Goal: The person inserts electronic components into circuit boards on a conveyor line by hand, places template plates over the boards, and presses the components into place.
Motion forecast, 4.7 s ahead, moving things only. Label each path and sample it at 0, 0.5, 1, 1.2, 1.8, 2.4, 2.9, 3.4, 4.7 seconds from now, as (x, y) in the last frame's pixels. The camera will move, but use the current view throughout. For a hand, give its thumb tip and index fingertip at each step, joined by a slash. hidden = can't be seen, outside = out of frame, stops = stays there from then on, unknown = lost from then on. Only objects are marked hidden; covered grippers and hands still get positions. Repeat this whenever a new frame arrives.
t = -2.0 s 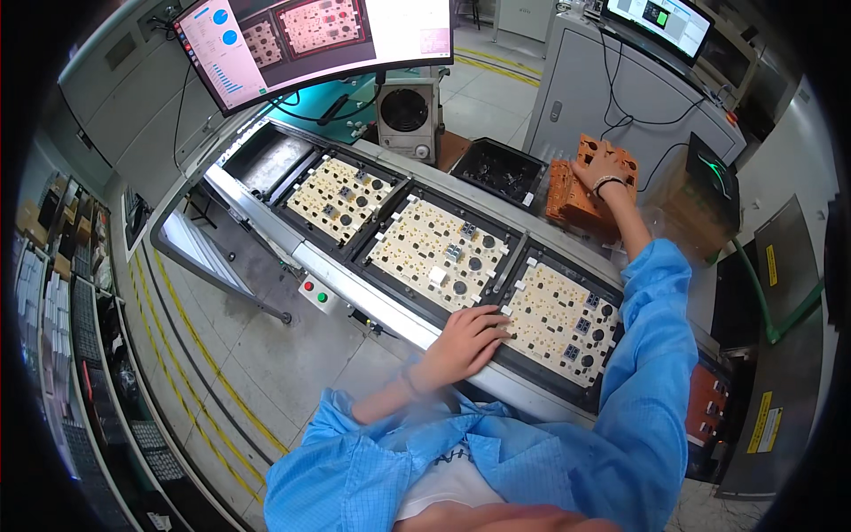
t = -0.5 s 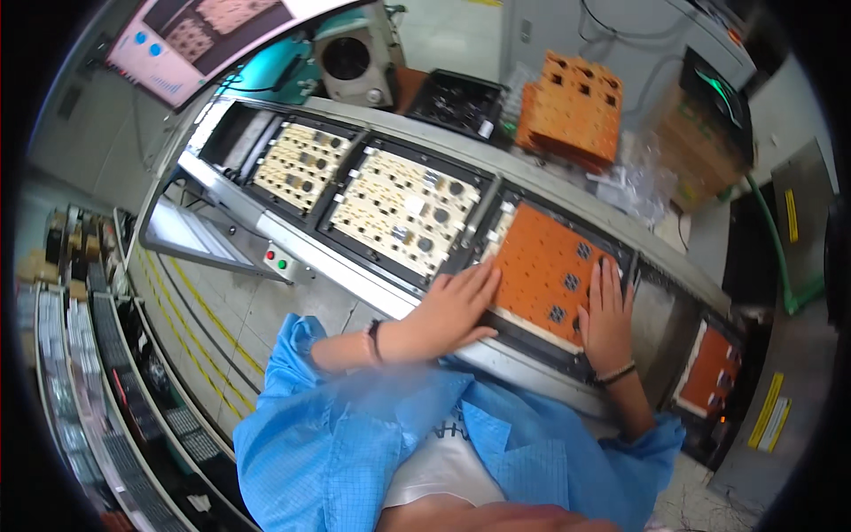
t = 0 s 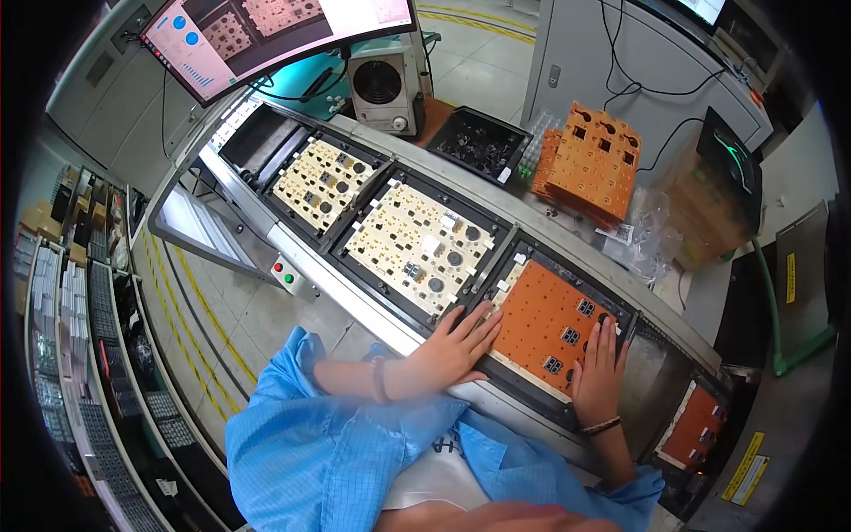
orange template plate: (549, 323) (554, 329) (554, 330) (554, 329) (575, 350) stops
black carrier with cream circuit board: (547, 327) (552, 332) (549, 334) (551, 333) (567, 352) (539, 328) stops
left hand: (479, 375)/(500, 323) (488, 388)/(517, 350) (494, 386)/(515, 347) (495, 384)/(514, 346) (425, 306)/(436, 292) (445, 227)/(460, 218) (425, 260)/(445, 243) (408, 285)/(422, 269) (384, 260)/(382, 212)
right hand: (580, 365)/(599, 326) (645, 308)/(650, 302) (636, 307)/(640, 299) (620, 308)/(623, 300) (585, 361)/(593, 364) (515, 266)/(493, 244) (490, 296)/(470, 272) (470, 327)/(462, 301) (466, 148)/(469, 149)

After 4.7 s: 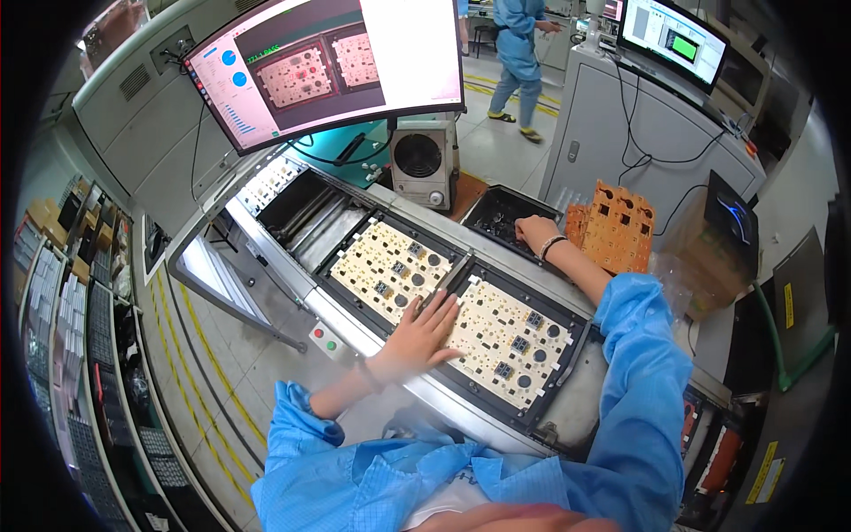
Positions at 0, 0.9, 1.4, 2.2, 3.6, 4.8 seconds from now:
left hand: (459, 353)/(456, 306) (511, 226)/(510, 222) (509, 225)/(507, 225) (495, 387)/(506, 369) (507, 399)/(510, 386) (496, 404)/(504, 390)
right hand: (522, 236)/(523, 236) (544, 234)/(542, 239) (585, 300)/(577, 298) (565, 343)/(561, 338) (584, 330)/(588, 324) (553, 364)/(550, 360)

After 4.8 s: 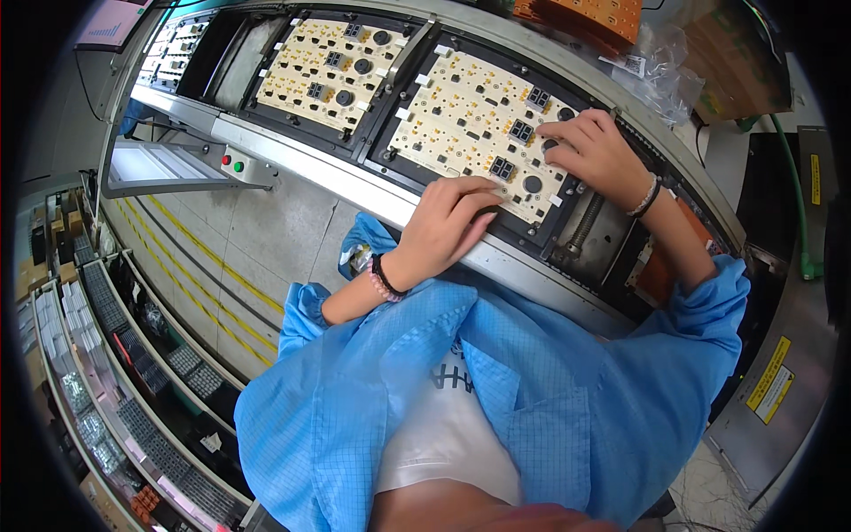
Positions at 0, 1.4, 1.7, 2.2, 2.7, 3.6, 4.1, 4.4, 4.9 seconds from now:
orange template plate: (594, 13) outside outside outside (487, 93) (490, 115) (485, 113) (465, 106) (528, 140)
black carrier with cream circuit board: (487, 136) (487, 136) (487, 136) (487, 136) (487, 136) (487, 136) (491, 126) (476, 119) (537, 154)
left hand: (488, 216)/(499, 196) (408, 169)/(417, 154) (410, 166)/(420, 152) (381, 134)/(404, 129) (418, 109)/(428, 80) (422, 204)/(425, 141) (431, 193)/(441, 143) (432, 188)/(445, 143) (311, 87)/(325, 58)
right hand: (562, 162)/(557, 156) outside outside outside (586, 149)/(619, 107) (545, 185)/(562, 132) (626, 116)/(635, 109) (522, 148)/(523, 141) (544, 127)/(565, 138)

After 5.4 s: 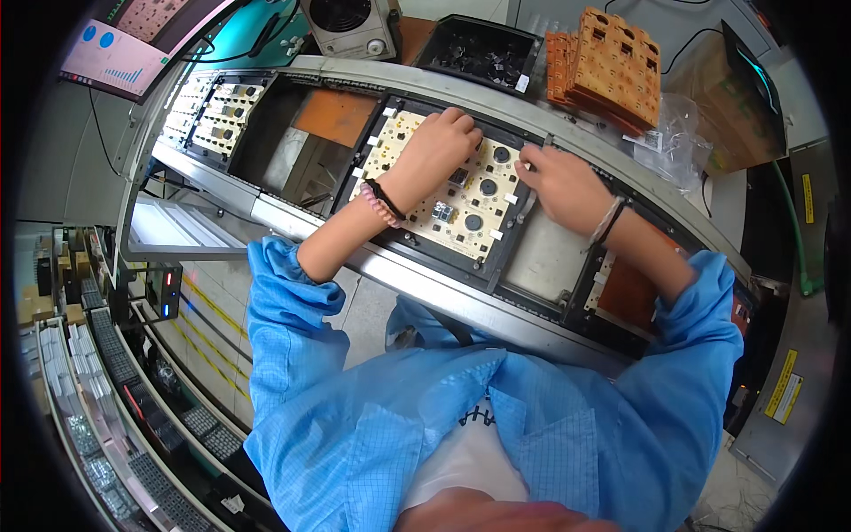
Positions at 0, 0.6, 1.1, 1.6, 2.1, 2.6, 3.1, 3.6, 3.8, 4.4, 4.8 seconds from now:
small black electronic component: hidden hidden hidden hidden hidden hidden hidden (451, 171) (484, 155) (494, 142) (501, 144)
left hand: (469, 152)/(473, 139) (465, 153)/(477, 140) (453, 192)/(472, 169) (433, 217)/(452, 199) (400, 144)/(394, 111) (398, 184)/(385, 139) (392, 201)/(369, 152) (412, 184)/(454, 179) (427, 192)/(458, 179) (430, 245)/(443, 238) (423, 249)/(436, 241)
right hand: (541, 185)/(520, 167) (549, 181)/(524, 163) (541, 219)/(509, 199) (522, 215)/(499, 211) (491, 59)/(484, 58) (493, 66)/(494, 69) (442, 72)/(442, 67) (482, 167)/(448, 155) (507, 163)/(491, 151) (516, 165)/(517, 159) (520, 173)/(520, 162)

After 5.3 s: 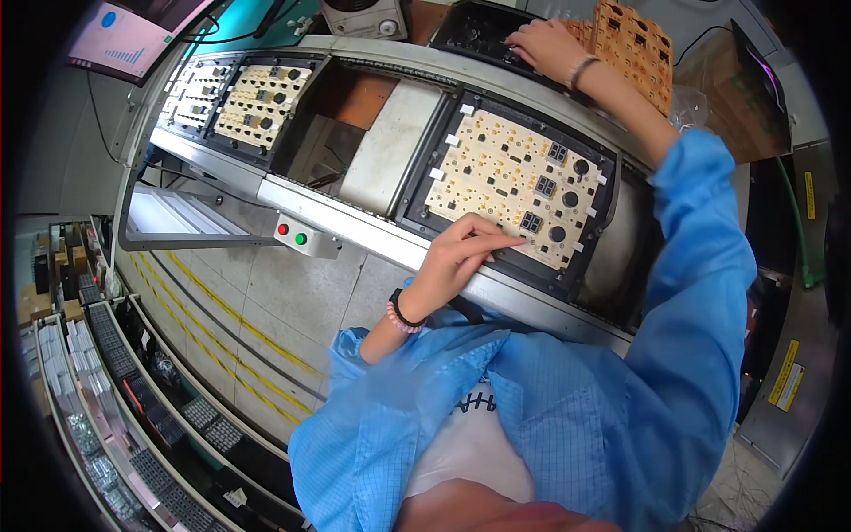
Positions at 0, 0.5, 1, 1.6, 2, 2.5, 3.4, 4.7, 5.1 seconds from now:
orange template plate: (634, 53) (634, 53) (634, 53) (634, 53) (634, 53) (634, 53) (597, 43) (523, 170) (519, 172)
left hand: (489, 254)/(516, 243) (504, 260)/(507, 245) (543, 250)/(546, 241) (532, 263)/(542, 245) (511, 265)/(524, 247) (513, 270)/(517, 251) (498, 260)/(510, 249) (466, 227)/(468, 190) (474, 232)/(484, 203)
right hand: (515, 47)/(509, 38) (503, 50)/(503, 53) (488, 46)/(492, 40) (492, 53)/(487, 49) (570, 209)/(571, 200) (579, 215)/(578, 208) (642, 46)/(611, 21) (529, 129)/(536, 128) (554, 138)/(546, 129)

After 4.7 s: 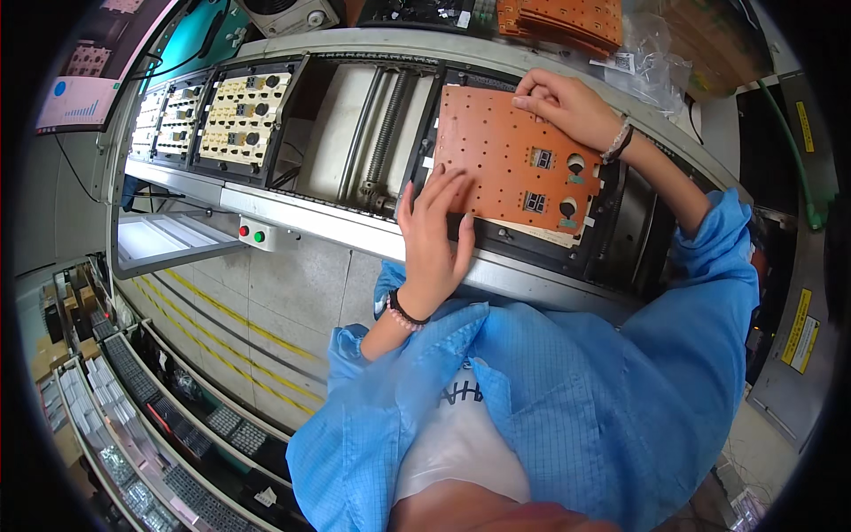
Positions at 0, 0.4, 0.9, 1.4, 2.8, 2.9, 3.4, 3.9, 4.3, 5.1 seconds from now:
orange template plate: (519, 157) (518, 161) (520, 157) (512, 155) (322, 17) (322, 17) (322, 17) (322, 17) (322, 17) (380, 111)
black carrier with cream circuit board: (516, 164) (516, 164) (516, 164) (516, 164) (516, 164) (516, 164) (516, 164) (516, 164) (516, 164) (498, 152)
left hand: (465, 216)/(462, 178) (474, 218)/(480, 189) (489, 220)/(498, 177) (503, 251)/(500, 181) (440, 209)/(443, 178) (457, 229)/(455, 194) (449, 217)/(455, 195) (451, 243)/(445, 200) (401, 220)/(410, 189) (437, 227)/(447, 171)
right hand: (519, 105)/(526, 103) (546, 112)/(537, 103) (554, 108)/(536, 93) (572, 136)/(549, 95) (314, 95)/(253, 104) (323, 121)/(258, 129) (270, 143)/(205, 153) (212, 176)/(157, 178) (221, 192)/(163, 175) (514, 149)/(519, 145)

